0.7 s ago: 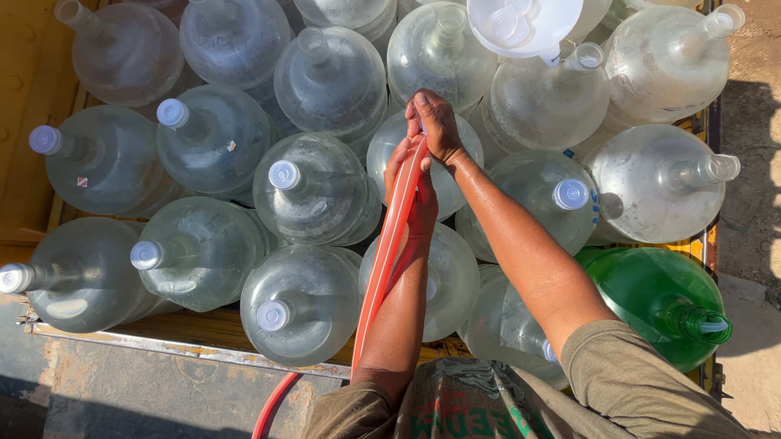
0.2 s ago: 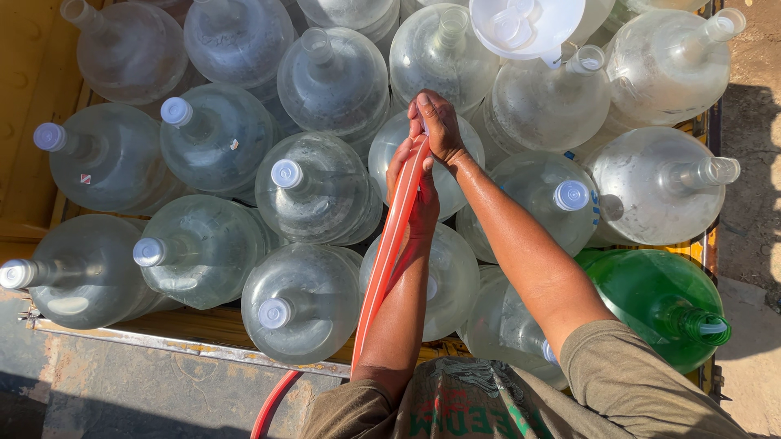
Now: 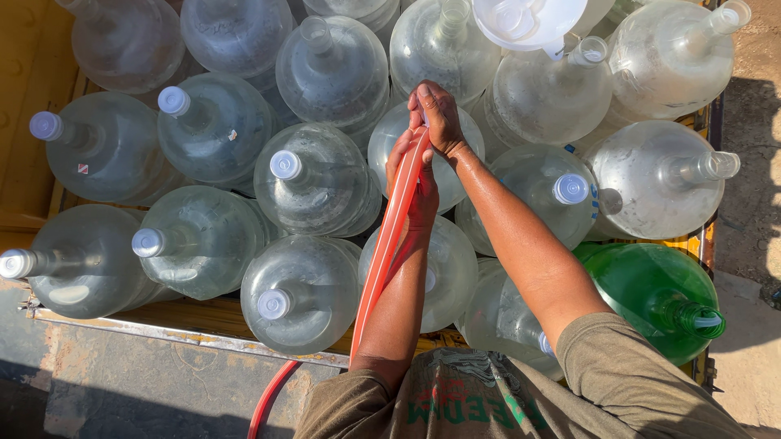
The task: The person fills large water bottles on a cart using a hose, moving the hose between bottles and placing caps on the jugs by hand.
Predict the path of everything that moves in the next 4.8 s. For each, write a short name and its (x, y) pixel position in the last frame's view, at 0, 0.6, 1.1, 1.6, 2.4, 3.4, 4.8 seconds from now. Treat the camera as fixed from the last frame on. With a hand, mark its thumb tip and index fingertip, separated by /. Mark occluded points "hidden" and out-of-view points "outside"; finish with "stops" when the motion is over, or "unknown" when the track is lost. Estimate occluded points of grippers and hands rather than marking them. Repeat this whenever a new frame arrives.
orange hose with white stripes: (383, 251) (382, 255) (382, 255) (382, 255) (377, 256) (377, 265) (369, 261)
left hand: (430, 155)/(406, 138) (430, 156)/(407, 140) (430, 157)/(408, 139) (430, 157)/(409, 139) (426, 165)/(405, 147) (432, 166)/(412, 148) (418, 186)/(406, 174)
right hand: (424, 88)/(415, 107) (424, 89)/(414, 109) (425, 90)/(414, 108) (426, 89)/(415, 108) (423, 75)/(408, 102) (437, 79)/(412, 102) (419, 129)/(412, 141)

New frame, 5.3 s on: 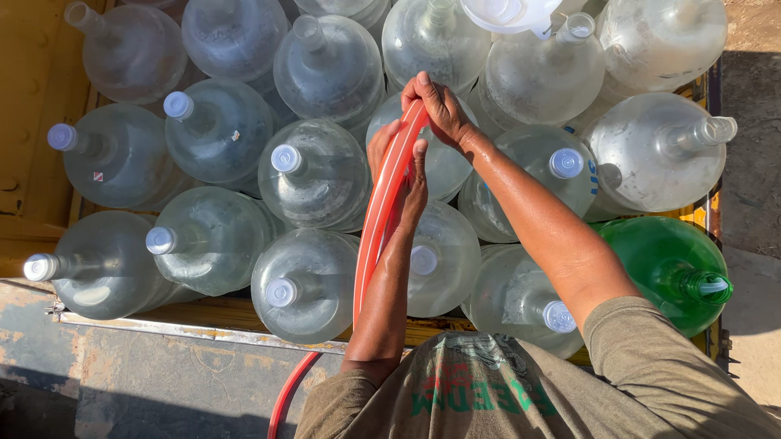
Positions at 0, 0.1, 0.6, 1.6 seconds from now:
right hand: (424, 73)/(412, 109) (425, 65)/(412, 106) (420, 56)/(407, 103) (608, 83)/(622, 69)

